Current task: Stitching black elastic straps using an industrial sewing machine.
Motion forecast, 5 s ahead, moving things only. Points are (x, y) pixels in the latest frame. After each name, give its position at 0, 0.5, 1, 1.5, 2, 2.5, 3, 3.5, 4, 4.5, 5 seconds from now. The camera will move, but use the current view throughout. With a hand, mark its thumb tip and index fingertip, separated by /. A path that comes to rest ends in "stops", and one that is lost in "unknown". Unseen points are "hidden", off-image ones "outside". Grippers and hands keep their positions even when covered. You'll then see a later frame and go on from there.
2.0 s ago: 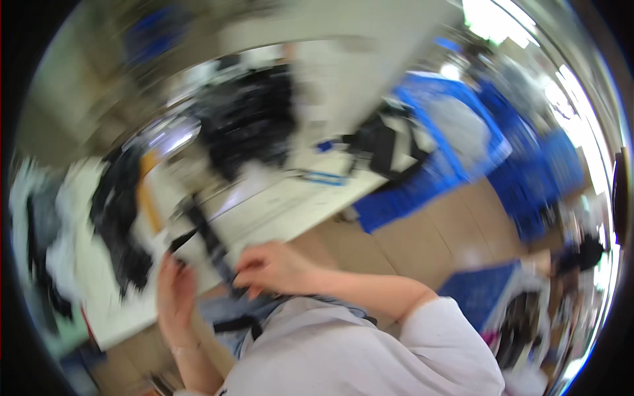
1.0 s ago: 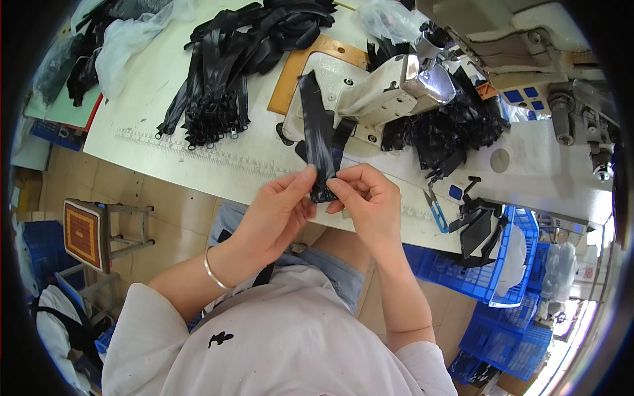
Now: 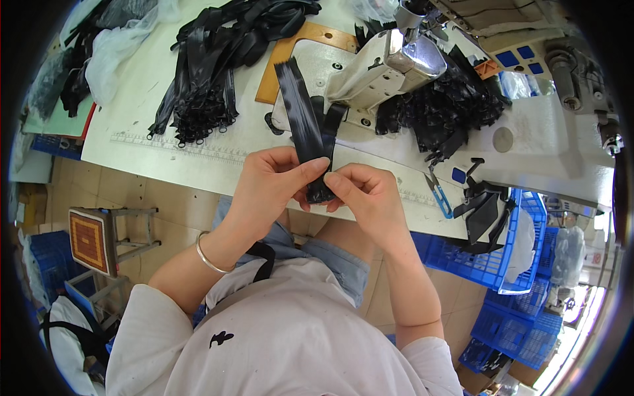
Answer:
black zipper strap: (305, 129) (305, 118) (354, 98) (367, 110) (371, 104) (373, 85) (368, 93) (373, 87) (378, 73) (383, 59) (385, 45)
left hand: (322, 159)/(314, 175) (322, 143)/(318, 160) (360, 72)/(355, 91) (381, 76)/(371, 92) (386, 64)/(375, 79) (374, 98)/(365, 114) (361, 122)/(357, 133) (361, 128)/(363, 132) (372, 100)/(372, 108) (375, 72)/(371, 78) (385, 27)/(382, 32)
right hand: (326, 177)/(323, 188) (330, 179)/(325, 187) (358, 176)/(358, 179) (348, 191)/(349, 194) (357, 173)/(358, 180) (363, 150)/(364, 158) (354, 161)/(356, 167) (360, 165)/(358, 168) (374, 135)/(368, 142) (387, 101)/(379, 111) (386, 102)/(374, 113)

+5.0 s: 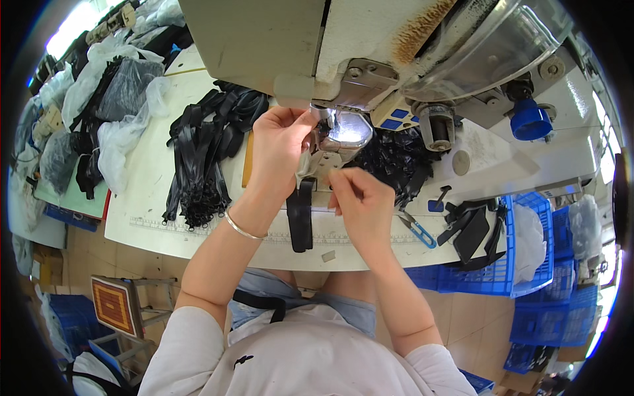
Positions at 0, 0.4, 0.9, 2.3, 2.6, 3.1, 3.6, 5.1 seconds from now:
black zipper strap: (321, 127) (320, 125) (189, 156) hidden hidden hidden hidden hidden
black zipper strap: hidden hidden hidden (349, 227) (309, 224) (265, 184) (273, 188) (319, 177)
short black fabric strip: (301, 215) (301, 215) (301, 215) (293, 209) (261, 230) hidden hidden hidden
left hand: (318, 111)/(316, 117) (315, 107)/(312, 112) (198, 180)/(189, 180) (297, 231)/(286, 224) (266, 218)/(274, 225) (293, 225)/(293, 230) (294, 223)/(295, 225) (329, 146)/(313, 165)
right hand: (333, 174)/(329, 183) (393, 174)/(388, 168) (405, 115)/(420, 104) (357, 275)/(354, 266) (324, 258)/(326, 255) (305, 237)/(306, 238) (303, 238)/(303, 246) (321, 239)/(322, 241)

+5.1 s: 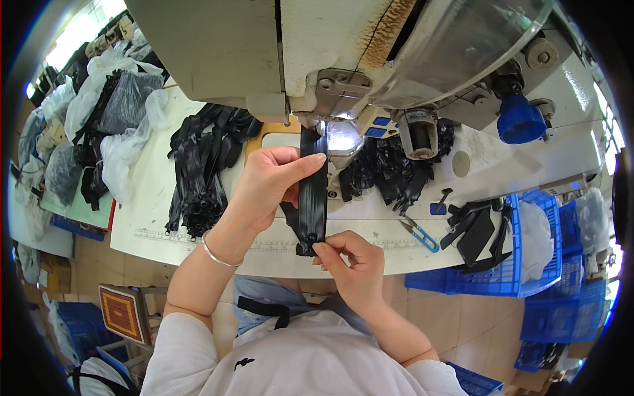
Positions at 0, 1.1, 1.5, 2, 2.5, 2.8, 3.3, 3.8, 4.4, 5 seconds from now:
black zipper strap: (313, 186) (318, 175) (316, 172) (315, 151) (314, 143) (307, 140) (192, 167) hidden hidden hidden
black zipper strap: hidden hidden hidden hidden hidden hidden hidden (381, 225) (318, 221) (306, 225)
short black fabric strip: (292, 228) (292, 228) (292, 228) (292, 228) (292, 228) (292, 228) (292, 228) (292, 228) (292, 228) (268, 217)
left hand: (321, 155)/(307, 175) (314, 211)/(317, 214) (314, 204)/(317, 206) (312, 157)/(310, 164) (306, 124)/(306, 125) (294, 122)/(293, 127) (195, 187)/(190, 196) (353, 239)/(358, 243) (320, 240)/(313, 253) (280, 216)/(279, 213)
right hand: (318, 248)/(319, 250) (322, 236)/(323, 240) (321, 231)/(322, 235) (323, 183)/(324, 192) (331, 191)/(333, 200) (374, 184)/(378, 177) (397, 119)/(395, 107) (389, 246)/(384, 243) (331, 280)/(332, 283) (342, 265)/(340, 259)

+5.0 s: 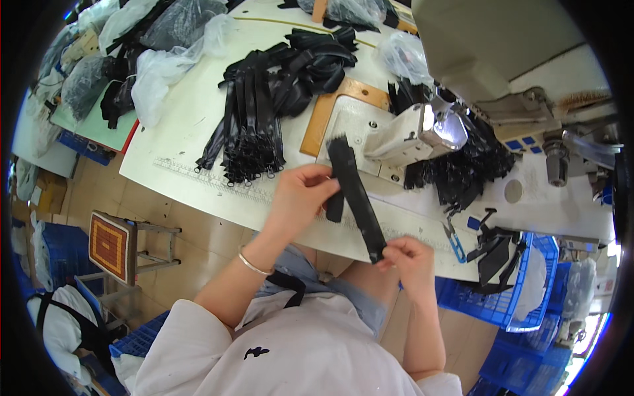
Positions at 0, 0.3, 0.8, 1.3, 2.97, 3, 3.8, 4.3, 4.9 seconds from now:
black zipper strap: (358, 201) (349, 146) (354, 156) (366, 151) (399, 167) (399, 166) (409, 159) stops
short black fabric strip: (335, 183) (328, 171) hidden hidden hidden hidden hidden hidden hidden
left hand: (339, 185)/(336, 181) (332, 179)/(339, 183) (361, 195)/(357, 200) (373, 157)/(370, 167) (413, 139)/(408, 150) (413, 139)/(408, 151) (408, 195)/(411, 190) (403, 185)/(402, 186) (407, 185)/(413, 164)
right hand: (383, 252)/(383, 246) (367, 211)/(368, 204) (368, 212)/(364, 216) (372, 217)/(367, 225) (382, 230)/(380, 234) (382, 228)/(381, 232) (396, 210)/(394, 213) (390, 218)/(390, 220) (391, 223)/(389, 226)

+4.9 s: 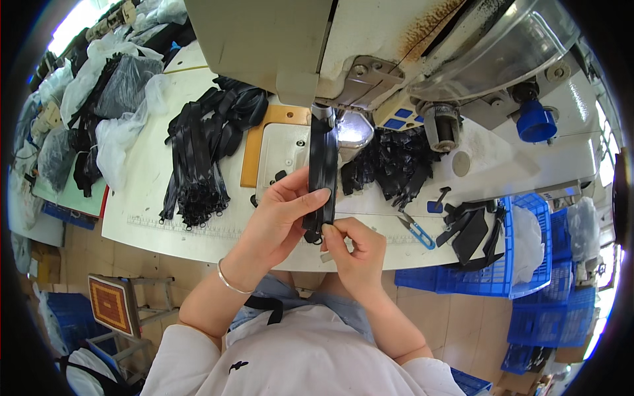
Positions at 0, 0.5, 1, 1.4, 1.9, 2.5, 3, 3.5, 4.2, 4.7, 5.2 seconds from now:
black zipper strap: (322, 168) (322, 156) (322, 148) (324, 140) (325, 133) (322, 127) (275, 113) (228, 151) (190, 139) hidden hidden
black zipper strap: hidden hidden hidden hidden hidden hidden hidden hidden (356, 223) (329, 236) (343, 231)
left hand: (325, 193)/(329, 171) (317, 171)/(324, 167) (310, 160)/(318, 165) (314, 150)/(315, 153) (317, 128)/(317, 130) (315, 114)/(316, 114) (278, 139)/(280, 136) (242, 203)/(242, 189) (185, 177)/(185, 181) (321, 262)/(313, 268) (315, 229)/(293, 214)
right hand: (326, 230)/(326, 234) (324, 206)/(325, 211) (323, 191)/(325, 196) (330, 169)/(330, 176) (334, 148)/(331, 161) (345, 209)/(339, 214) (415, 136)/(422, 123) (411, 124)/(415, 113) (361, 247)/(363, 243) (326, 286)/(319, 280) (354, 280)/(354, 260)

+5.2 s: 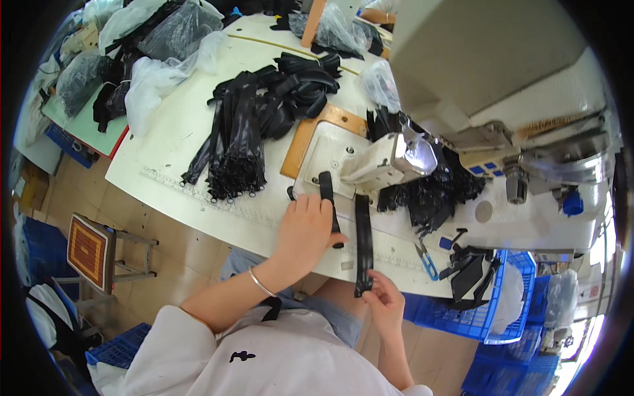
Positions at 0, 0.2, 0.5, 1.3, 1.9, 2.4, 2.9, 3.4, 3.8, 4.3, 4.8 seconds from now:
black zipper strap: (364, 245) (375, 255) (355, 248) (353, 165) (332, 192) (341, 197) (366, 187) (369, 193) (376, 195) (378, 193) (378, 186)
short black fabric strip: (330, 208) (338, 210) (330, 227) (317, 212) hidden hidden hidden hidden hidden hidden hidden
left hand: (339, 236)/(323, 216) (340, 240)/(328, 223) (336, 238)/(331, 225) (317, 221)/(320, 221) (339, 222)/(334, 234) (344, 209)/(337, 223) (377, 160)/(370, 168) (388, 161)/(374, 169) (394, 159)/(385, 161) (396, 169)/(376, 178) (372, 210)/(368, 215)
right hand: (362, 294)/(366, 274) (358, 303)/(360, 289) (354, 296)/(354, 292) (351, 234)/(356, 229) (345, 235)/(342, 243) (348, 234)/(341, 239) (361, 249)/(357, 253) (358, 256)/(356, 257) (363, 253)/(362, 251) (358, 248)/(357, 250) (359, 240)/(361, 243)

